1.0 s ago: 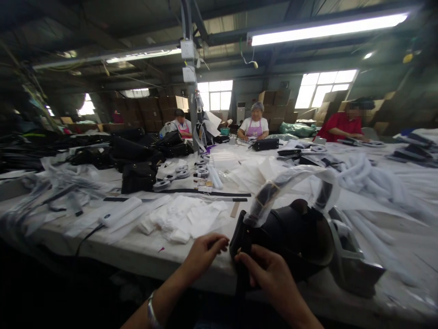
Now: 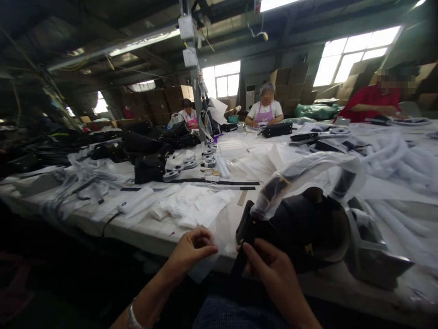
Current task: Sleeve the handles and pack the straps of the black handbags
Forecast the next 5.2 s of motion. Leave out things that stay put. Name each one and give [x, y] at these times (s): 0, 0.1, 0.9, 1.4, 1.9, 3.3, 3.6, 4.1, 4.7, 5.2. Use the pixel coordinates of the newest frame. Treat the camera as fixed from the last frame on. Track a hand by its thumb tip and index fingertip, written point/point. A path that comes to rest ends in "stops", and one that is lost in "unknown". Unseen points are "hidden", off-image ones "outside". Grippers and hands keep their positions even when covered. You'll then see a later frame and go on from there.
black handbag with wrapped handle: [298, 228] [297, 228] [293, 225] [295, 224] [294, 225] [291, 226] [290, 227] [296, 229] [286, 232] [286, 231]
translucent strap sleeve: [209, 249] [206, 259] [202, 279] [219, 279] [227, 250] [240, 224] [239, 231] [231, 249] [244, 232] [245, 230]
left hand: [219, 249]/[212, 241] [218, 259]/[211, 250] [212, 278]/[207, 265] [232, 250]/[233, 248] [243, 218]/[242, 214] [234, 231]/[241, 230] [237, 254]/[246, 243] [236, 231]/[238, 236] [249, 239]/[243, 235] [247, 240]/[241, 236]
right hand: [244, 245]/[243, 257] [244, 244]/[240, 249] [238, 233]/[235, 230] [245, 241]/[243, 257] [240, 231]/[238, 237] [241, 225]/[236, 238] [242, 223]/[244, 246] [243, 224]/[244, 247] [396, 242]/[386, 244] [422, 248]/[405, 245]

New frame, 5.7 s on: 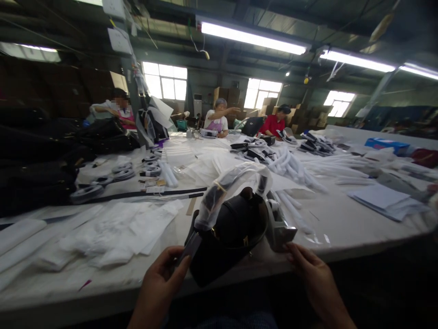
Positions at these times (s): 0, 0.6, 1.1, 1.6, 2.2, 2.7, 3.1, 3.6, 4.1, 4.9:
black handbag with wrapped handle: [229, 233] [234, 230] [236, 231] [236, 234] [235, 230] [224, 241] [231, 243] [216, 218] [220, 227] [232, 218]
translucent strap sleeve: [189, 249] [179, 262] [184, 257] [186, 259] [186, 264] [187, 256] [211, 292] hidden hidden hidden
left hand: [193, 254]/[188, 252] [188, 261]/[189, 252] [183, 260]/[187, 264] [187, 264]/[187, 280] [186, 271]/[187, 283] [188, 261]/[190, 274] [178, 254]/[189, 256] [188, 255]/[180, 239] [171, 258]/[178, 252] [167, 218]/[164, 213]
right hand: [288, 246]/[287, 243] [188, 248]/[190, 264] [191, 261]/[188, 266] [193, 259]/[184, 270] [198, 271]/[185, 270] [252, 207]/[240, 198] [231, 77]/[221, 108] [227, 130]/[226, 127] [254, 179]/[256, 166] [203, 250]/[197, 255]

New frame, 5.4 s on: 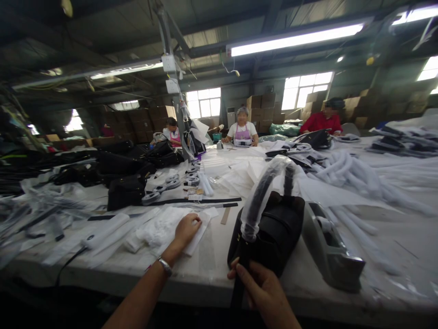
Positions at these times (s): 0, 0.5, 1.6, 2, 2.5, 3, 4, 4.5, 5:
translucent strap sleeve: [198, 230] [196, 232] [202, 297] [193, 318] [192, 320] [219, 298] [232, 273] [236, 258] [225, 290]
left hand: [200, 221]/[201, 222] [195, 218]/[198, 212] [217, 272]/[213, 279] [206, 302]/[199, 303] [206, 298]/[203, 300] [233, 261]/[236, 269] [234, 255]/[238, 254] [235, 265]/[241, 261] [211, 279]/[216, 275]
right hand: [236, 263]/[230, 266] [237, 264]/[230, 267] [234, 264]/[228, 267] [239, 251]/[231, 249] [234, 253]/[228, 251] [241, 259]/[233, 267] [237, 248]/[240, 266] [240, 244]/[237, 266] [239, 246]/[244, 272]

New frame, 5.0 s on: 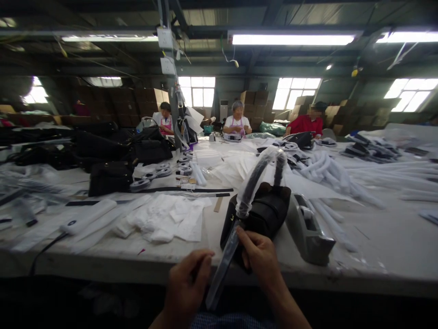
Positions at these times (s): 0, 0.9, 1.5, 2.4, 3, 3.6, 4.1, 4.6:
black handbag with wrapped handle: [257, 218] [259, 226] [259, 223] [258, 221] [259, 220] [259, 223] [258, 224] [255, 222]
translucent strap sleeve: [222, 267] [234, 240] [234, 239] [229, 249] [237, 249] [237, 254] [240, 254] [229, 249]
left hand: [210, 258]/[215, 254] [239, 243]/[234, 242] [238, 242]/[232, 242] [237, 251]/[236, 246] [235, 245]/[235, 263] [236, 252]/[235, 272] [236, 252]/[235, 271] [228, 244]/[231, 262]
right hand: [236, 229]/[240, 251] [325, 222]/[319, 231] [332, 249]/[327, 250] [239, 240]/[239, 256] [242, 251]/[236, 254] [236, 249]/[230, 254] [250, 245]/[228, 244] [256, 258]/[246, 255]

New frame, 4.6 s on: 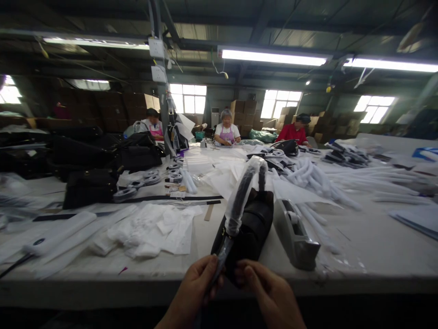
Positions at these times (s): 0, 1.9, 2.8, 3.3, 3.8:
black handbag with wrapped handle: [245, 230] [236, 149] stops
black handbag with gold hardware: [91, 187] [95, 177] [113, 160] [222, 174] [266, 223]
left hand: [218, 255]/[222, 274] [130, 169]/[127, 170] [84, 111]/[82, 109] [249, 161]/[255, 158] [263, 208]/[264, 207]
right hand: [246, 269]/[237, 266] [219, 166]/[218, 166] unknown

